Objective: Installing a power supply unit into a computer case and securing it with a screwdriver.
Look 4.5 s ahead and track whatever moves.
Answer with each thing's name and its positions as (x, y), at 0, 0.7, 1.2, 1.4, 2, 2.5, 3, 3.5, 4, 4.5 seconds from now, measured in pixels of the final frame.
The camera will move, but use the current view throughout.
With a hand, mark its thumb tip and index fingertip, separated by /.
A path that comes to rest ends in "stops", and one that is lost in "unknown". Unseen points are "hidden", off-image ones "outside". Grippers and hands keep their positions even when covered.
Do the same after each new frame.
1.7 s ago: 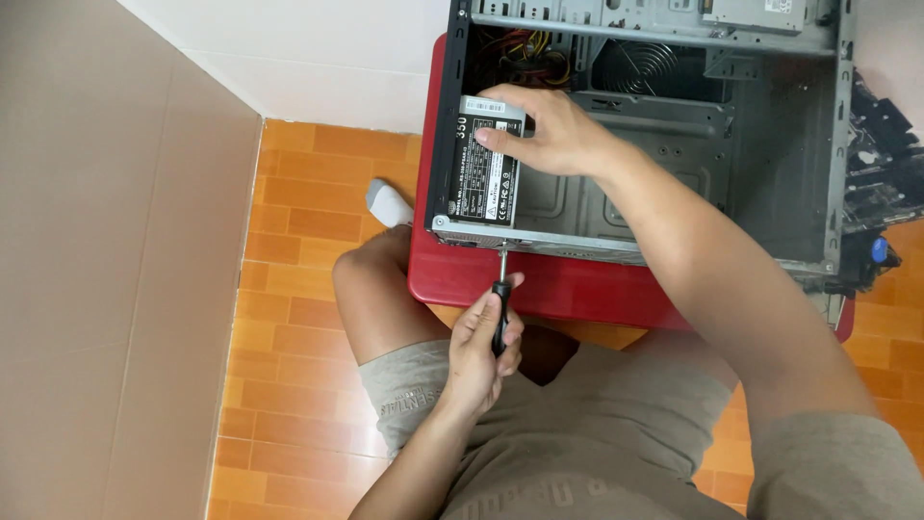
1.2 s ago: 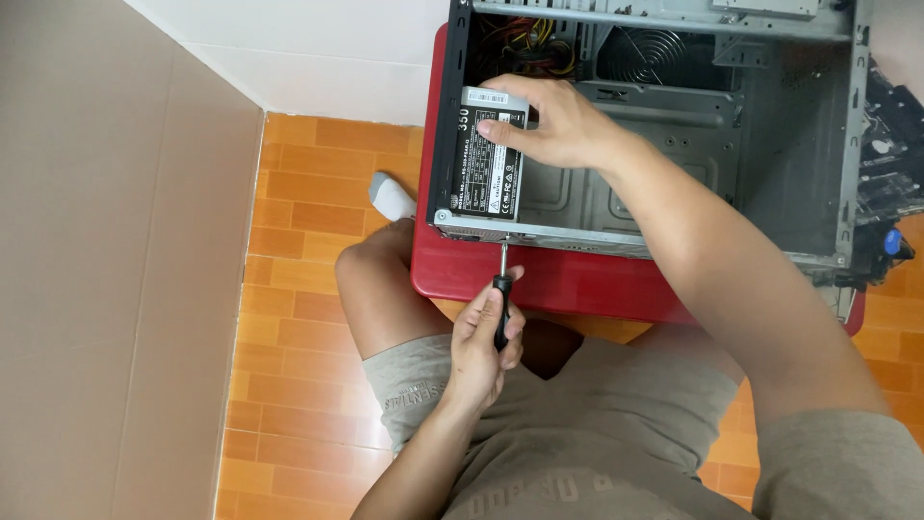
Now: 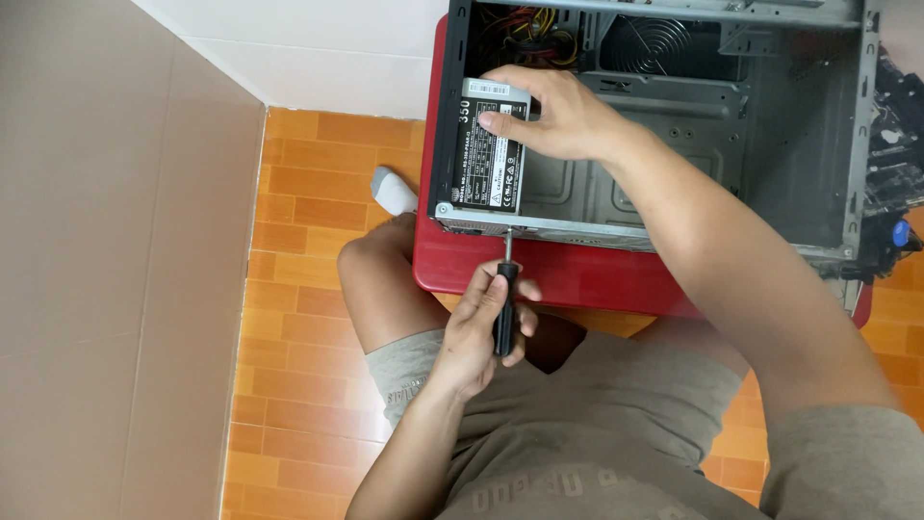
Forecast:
left hand: (501, 279)/(511, 276) (507, 274)/(516, 283) (497, 266)/(526, 274) (511, 266)/(527, 266) (500, 263)/(525, 264) (496, 268)/(530, 271) (505, 261)/(517, 265) (509, 273)/(526, 259) (505, 231)/(522, 276) (514, 270)/(535, 247)
right hand: (482, 121)/(476, 99) (482, 120)/(474, 99) (482, 122)/(474, 97) (482, 120)/(474, 96) (485, 118)/(480, 92) (481, 121)/(475, 93) (478, 120)/(473, 92) (483, 115)/(478, 89) (483, 119)/(481, 77) (484, 119)/(476, 88)

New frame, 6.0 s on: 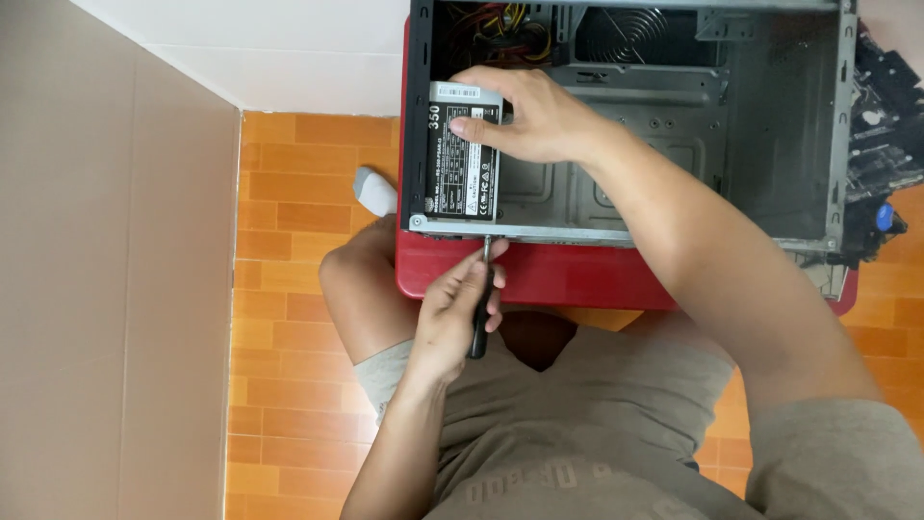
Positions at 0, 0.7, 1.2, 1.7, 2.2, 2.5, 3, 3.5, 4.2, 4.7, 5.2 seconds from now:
left hand: (482, 264)/(506, 243) (487, 259)/(510, 251) (479, 268)/(517, 261) (473, 267)/(515, 265) (479, 283)/(515, 267) (485, 281)/(509, 272) (481, 276)/(533, 281) (484, 280)/(508, 286) (477, 283)/(512, 284) (482, 281)/(512, 288) (476, 284)/(510, 303)

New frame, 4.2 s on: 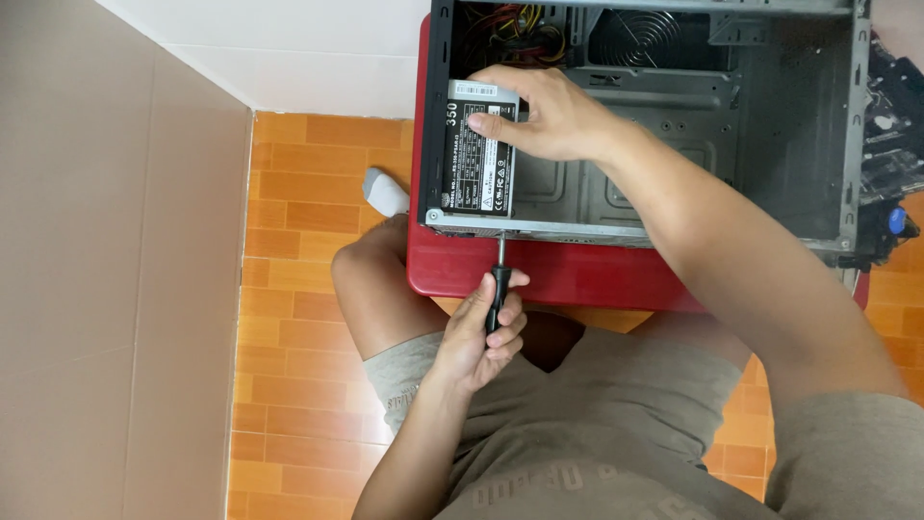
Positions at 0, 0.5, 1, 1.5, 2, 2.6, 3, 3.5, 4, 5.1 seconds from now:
black-handled screwdriver: (500, 286) (500, 285) (500, 291) (451, 297) (493, 268) (628, 288) (560, 336) (562, 335) (538, 332) (534, 320)
left hand: (488, 278)/(523, 280) (494, 275)/(524, 283) (488, 278)/(521, 297) (467, 298)/(474, 297) (510, 293)/(526, 243) (631, 93)/(635, 86) outside outside outside (489, 259)/(494, 255)
right hand: (471, 123)/(462, 98) (471, 122)/(463, 99) (470, 123)/(462, 97) (480, 105)/(472, 64) (561, 161)/(527, 158) (627, 314)/(590, 325) (559, 357)/(542, 356) (560, 351)/(544, 350) (540, 353)/(525, 351) (549, 319)/(525, 348)

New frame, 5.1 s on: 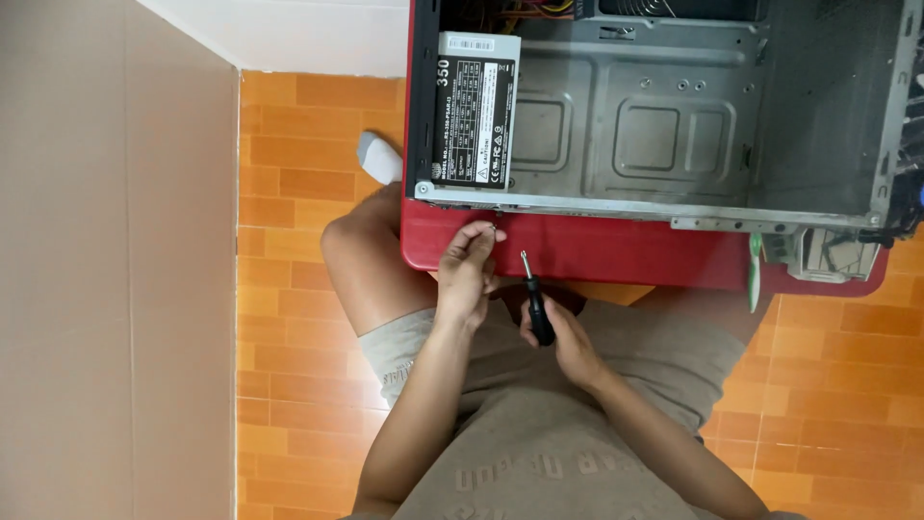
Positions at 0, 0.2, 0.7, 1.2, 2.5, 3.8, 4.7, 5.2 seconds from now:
black-handled screwdriver: (534, 296) (534, 291) (533, 297) (533, 298) (518, 285) stops
left hand: (488, 232)/(493, 228) (469, 227)/(474, 222) (488, 222)/(485, 224) (491, 219)/(487, 221) (487, 218)/(482, 220) (487, 224)/(477, 220) (488, 223)/(482, 227) (490, 219)/(486, 226)
right hand: (549, 295)/(524, 325) (533, 298)/(525, 323) (521, 302)/(533, 337) (520, 303)/(532, 338) (512, 286)/(513, 310) (518, 287)/(517, 314) stops

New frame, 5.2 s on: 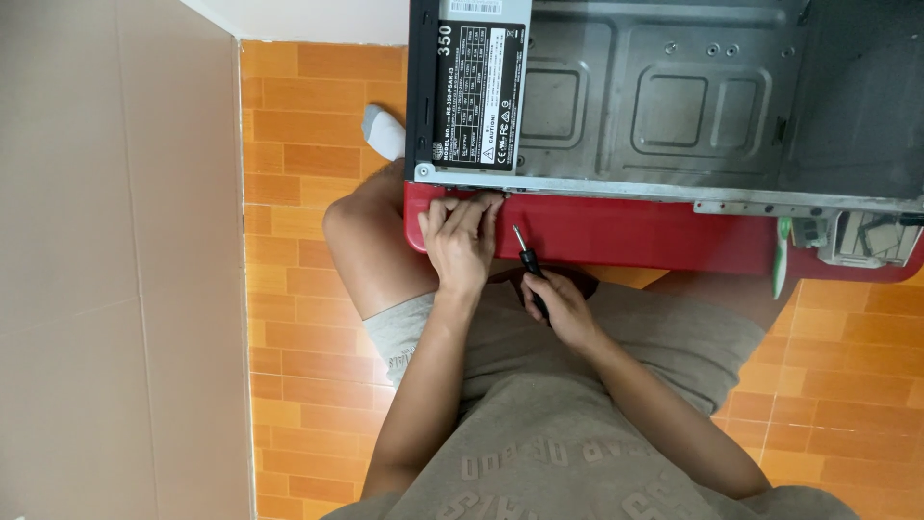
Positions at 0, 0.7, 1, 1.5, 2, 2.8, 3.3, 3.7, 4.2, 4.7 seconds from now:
black-handled screwdriver: (531, 269) (534, 269) (535, 268) (530, 264) (519, 254) (522, 242) (522, 242) (508, 244) (498, 246) (496, 248)
left hand: (498, 200)/(494, 208) (500, 200)/(497, 202) (496, 198)/(493, 200) (497, 198)/(492, 202) (500, 199)/(492, 203) (497, 199)/(495, 198) (496, 202)/(495, 199) (490, 205)/(488, 217) (504, 231)/(501, 230) (513, 231)/(491, 224)
right hand: (527, 272)/(528, 300) (530, 273)/(530, 301) (530, 272)/(531, 300) (525, 266)/(525, 295) (516, 255)/(511, 284) (521, 244)/(514, 271) (521, 242)/(513, 271) (494, 260)/(484, 253) (491, 244)/(470, 256) (484, 270)/(476, 273)

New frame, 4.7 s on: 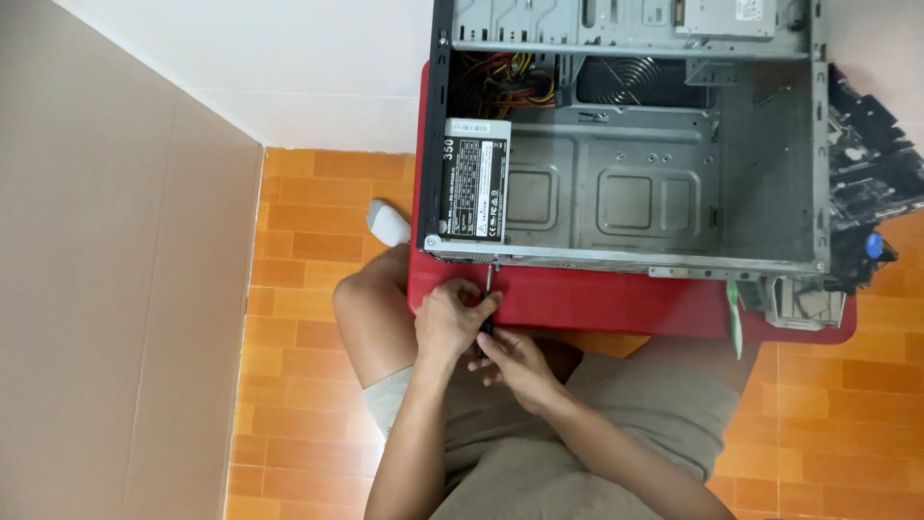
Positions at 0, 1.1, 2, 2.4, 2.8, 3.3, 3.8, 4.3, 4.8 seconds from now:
left hand: (500, 298)/(481, 294) (495, 300)/(495, 315) (495, 308)/(498, 323) (505, 308)/(492, 314) (495, 303)/(493, 308) (503, 300)/(487, 305) (507, 308)/(491, 310) (496, 304)/(499, 313) (499, 300)/(491, 306)
right hand: (476, 335)/(469, 340) (495, 319)/(476, 334) (504, 318)/(488, 336) (485, 328)/(483, 343) (506, 320)/(477, 333) (494, 330)/(474, 342) (489, 327)/(482, 343) (503, 320)/(481, 333) (496, 324)/(479, 344)

